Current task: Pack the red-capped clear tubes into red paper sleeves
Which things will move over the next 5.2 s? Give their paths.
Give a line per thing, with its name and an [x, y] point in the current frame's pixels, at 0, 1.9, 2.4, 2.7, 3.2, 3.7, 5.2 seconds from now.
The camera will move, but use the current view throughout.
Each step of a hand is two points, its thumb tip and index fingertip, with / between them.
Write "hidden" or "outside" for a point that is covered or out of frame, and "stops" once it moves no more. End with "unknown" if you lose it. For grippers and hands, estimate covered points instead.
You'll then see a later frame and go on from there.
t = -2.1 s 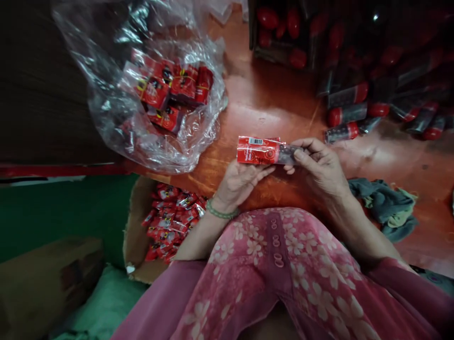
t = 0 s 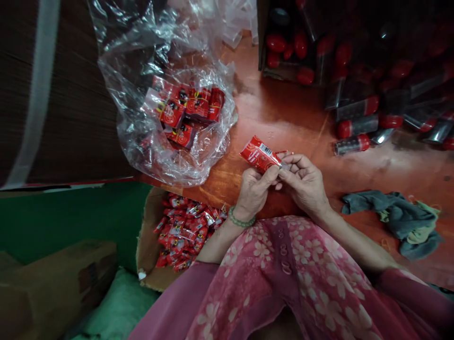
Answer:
red-capped clear tube: [352, 145] [352, 145] [352, 145] [352, 145] [352, 128] [338, 156] [295, 160]
grey-green rag: [397, 217] [394, 211] [432, 221] [414, 218] stops
left hand: [282, 166]/[287, 164] [236, 213]/[235, 196] [362, 195]/[353, 193] [374, 210]/[356, 196] [279, 176]/[287, 158] [284, 174]/[283, 169] [277, 166]/[271, 168]
right hand: [278, 171]/[282, 165] [373, 202]/[369, 190] [374, 202]/[376, 206] [395, 175]/[388, 176] [354, 155]/[332, 141] [339, 160]/[332, 144] [297, 166]/[296, 166]

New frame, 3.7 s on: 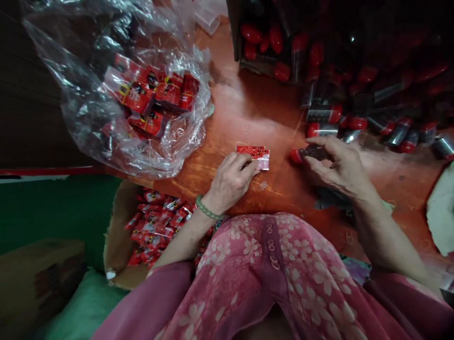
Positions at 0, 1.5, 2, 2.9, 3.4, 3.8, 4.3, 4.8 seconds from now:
red-capped clear tube: [309, 154] [271, 156] [288, 155] [283, 154] [281, 172] [279, 188] [275, 189] [270, 180]
red printed sleeve: [257, 161] [255, 164] [258, 162] [255, 167] [258, 174] [262, 188] [261, 188] [261, 184]
left hand: [259, 170]/[259, 165] [252, 161]/[247, 163] [259, 162]/[255, 162] [251, 157]/[249, 160] [260, 178]/[258, 176] [265, 192]/[263, 189] [267, 194]/[268, 191] [263, 182]/[262, 187]
right hand: [309, 158]/[304, 142] [272, 163]/[272, 162] [281, 161]/[282, 160] [278, 161]/[275, 152] [281, 182]/[272, 171] [278, 194]/[270, 187] [271, 195]/[262, 191] [263, 183]/[256, 172]

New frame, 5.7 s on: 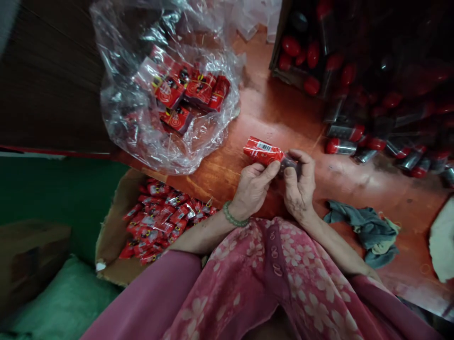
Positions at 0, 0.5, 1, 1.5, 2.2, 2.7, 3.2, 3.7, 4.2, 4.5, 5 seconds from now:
red-capped clear tube: [284, 161] [270, 162] [270, 160] [264, 155] [232, 174] hidden hidden hidden hidden hidden hidden
red printed sleeve: [262, 151] [243, 146] [251, 140] [254, 146] [231, 174] hidden hidden hidden hidden hidden hidden
red-capped clear tube: [341, 147] [341, 147] [341, 147] [341, 147] [341, 147] [341, 147] [341, 147] [341, 147] [341, 147] [338, 151] [324, 177]
red printed sleeve: hidden hidden hidden hidden hidden [265, 167] [270, 167] [273, 172] [261, 169] [261, 165] [271, 184]
left hand: [283, 162]/[280, 173] [265, 150]/[271, 150] [268, 152]/[280, 145] [257, 145]/[276, 143] [244, 177]/[258, 176] [173, 226]/[153, 201] [266, 176]/[273, 165] [264, 177]/[273, 175] [254, 177]/[260, 177] [255, 176]/[261, 174] [269, 188]/[270, 187]
right hand: [288, 170]/[288, 153] [273, 172]/[277, 163] [273, 171]/[277, 160] [266, 165]/[276, 158] [256, 192]/[265, 180] [278, 185]/[277, 171] [281, 179]/[273, 174] [281, 182]/[280, 162] [320, 157]/[315, 151] [331, 157]/[336, 146] [329, 179]/[313, 175]

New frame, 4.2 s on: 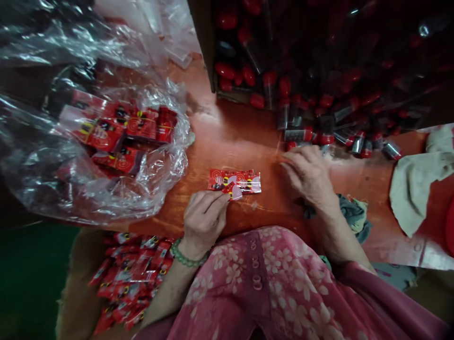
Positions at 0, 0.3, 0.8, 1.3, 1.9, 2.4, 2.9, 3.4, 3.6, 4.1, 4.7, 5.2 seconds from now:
red-capped clear tube: [297, 146] [297, 152] [285, 187] [264, 221] [259, 217] [259, 212] [260, 211] [261, 212] [261, 210] [257, 211] [253, 197] [249, 199]
red printed sleeve: [230, 190] [227, 187] [240, 205] [247, 219] [243, 216] [242, 215] [243, 218] [246, 219] [245, 217] [246, 214] [231, 198] [225, 191]
left hand: [224, 200]/[229, 199] [223, 200]/[229, 197] [239, 210]/[239, 209] [246, 220]/[245, 219] [249, 217]/[248, 217] [247, 213]/[246, 211] [248, 213]/[246, 213] [249, 214]/[249, 214] [248, 213]/[248, 213] [248, 212]/[248, 214] [236, 208]/[246, 202] [237, 200]/[245, 201]
right hand: [281, 164]/[276, 159] [293, 159]/[295, 147] [290, 186]/[276, 184] [267, 230]/[252, 215] [262, 222]/[245, 219] [260, 218]/[247, 206] [262, 220]/[245, 206] [265, 221]/[247, 207] [265, 221]/[246, 207] [264, 227]/[246, 207] [252, 198]/[248, 185] [244, 198]/[242, 189]

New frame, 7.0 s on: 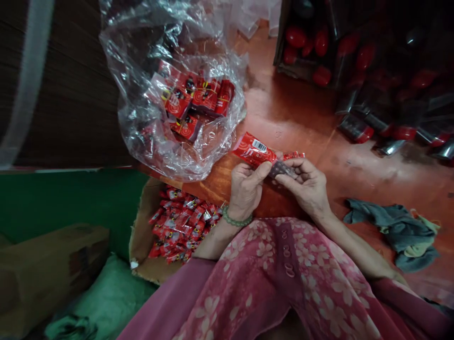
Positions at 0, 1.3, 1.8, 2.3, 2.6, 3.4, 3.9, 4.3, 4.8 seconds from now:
red-capped clear tube: [278, 168] [277, 157] [272, 160] [266, 168] [267, 175] [193, 224] hidden hidden hidden
red printed sleeve: [255, 151] [259, 147] [257, 147] [258, 163] [265, 175] [192, 226] hidden hidden hidden
red printed sleeve: [259, 160] [259, 160] [259, 160] [259, 160] [259, 160] [259, 160] [259, 160] [249, 158] [256, 169]
left hand: [276, 160]/[275, 159] [282, 156]/[284, 154] [279, 156]/[287, 153] [273, 165]/[282, 159] [290, 182]/[296, 180] [220, 223]/[223, 214] [241, 207]/[238, 189] [265, 182]/[272, 160] [246, 178]/[256, 171]
right hand: [274, 176]/[282, 168] [273, 167]/[279, 166] [277, 172]/[277, 159] [274, 185]/[277, 169] [279, 194]/[287, 184] [271, 219]/[267, 206] [304, 176]/[292, 171] [301, 177]/[293, 170] [269, 185]/[261, 169]

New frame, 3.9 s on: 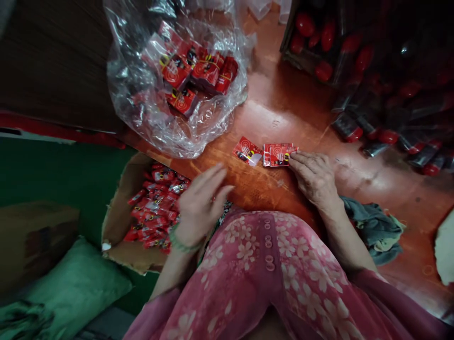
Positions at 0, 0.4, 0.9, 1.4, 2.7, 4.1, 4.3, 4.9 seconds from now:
red-capped clear tube: [348, 127] [348, 127] [348, 127] [348, 127] [340, 148] [289, 178] [284, 176] [284, 173]
red printed sleeve: [248, 151] [244, 142] [249, 154] [259, 173] [273, 180] [265, 186] [263, 185] [267, 190]
left hand: [230, 189]/[230, 170] [257, 169]/[267, 148] [238, 162]/[249, 156] [251, 174]/[258, 173] [280, 191]/[269, 183] [276, 192]/[276, 187] [277, 192]/[275, 195] [278, 180]/[279, 195]
right hand: [294, 168]/[284, 162] [292, 168]/[285, 161] [261, 170]/[254, 154] [267, 173]/[264, 177] [339, 157]/[365, 122] [291, 181]/[284, 164] [286, 180]/[280, 165] [280, 175]/[276, 163]

